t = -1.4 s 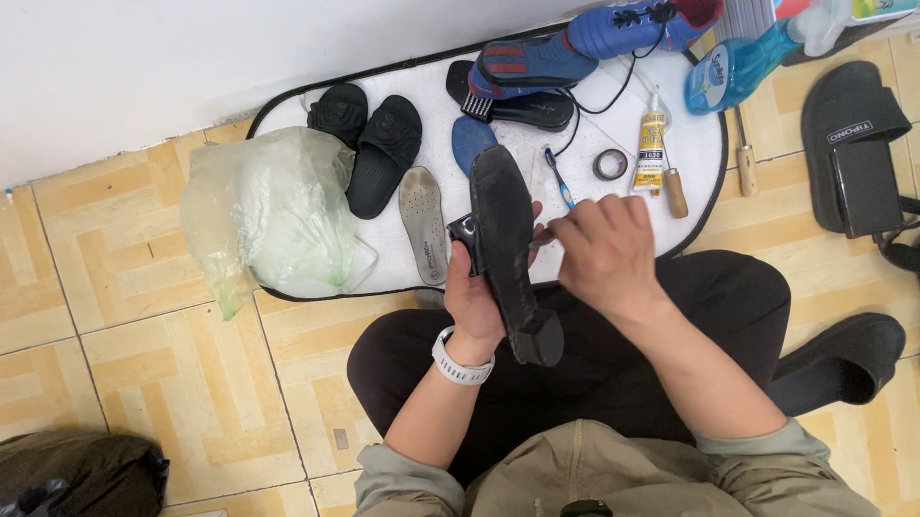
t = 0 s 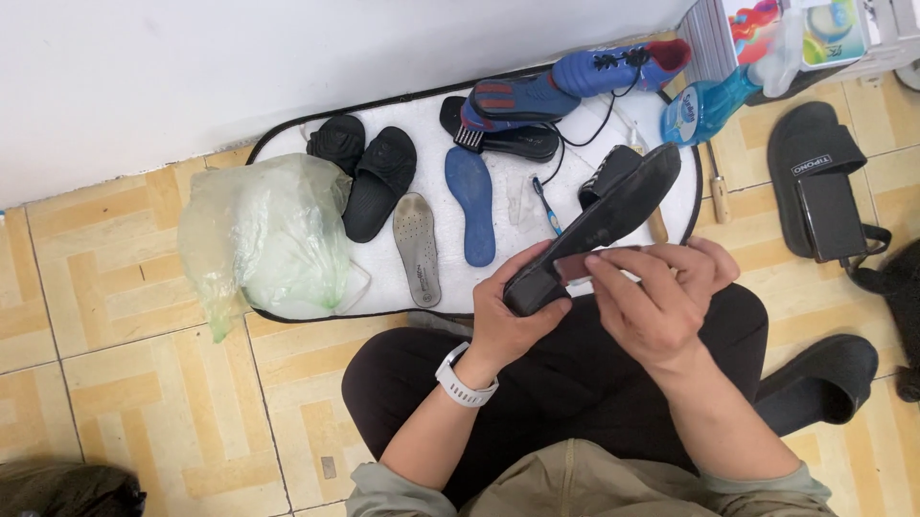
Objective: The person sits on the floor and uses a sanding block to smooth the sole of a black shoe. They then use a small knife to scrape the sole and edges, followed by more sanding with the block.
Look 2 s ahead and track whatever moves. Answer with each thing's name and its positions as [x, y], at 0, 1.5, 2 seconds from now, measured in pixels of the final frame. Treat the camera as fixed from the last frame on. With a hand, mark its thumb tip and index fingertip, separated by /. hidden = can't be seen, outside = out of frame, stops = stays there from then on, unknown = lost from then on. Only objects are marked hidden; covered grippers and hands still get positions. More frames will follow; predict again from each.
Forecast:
black heeled sandal with striped strap: [597, 227] [569, 227] [562, 222]
reddish-brown sanding block: [581, 266] [572, 259] [599, 210]
left hand: [573, 306]/[548, 246] [558, 297]/[543, 252] [550, 293]/[542, 257]
right hand: [589, 261]/[589, 264] [569, 261]/[563, 273] [593, 223]/[578, 235]

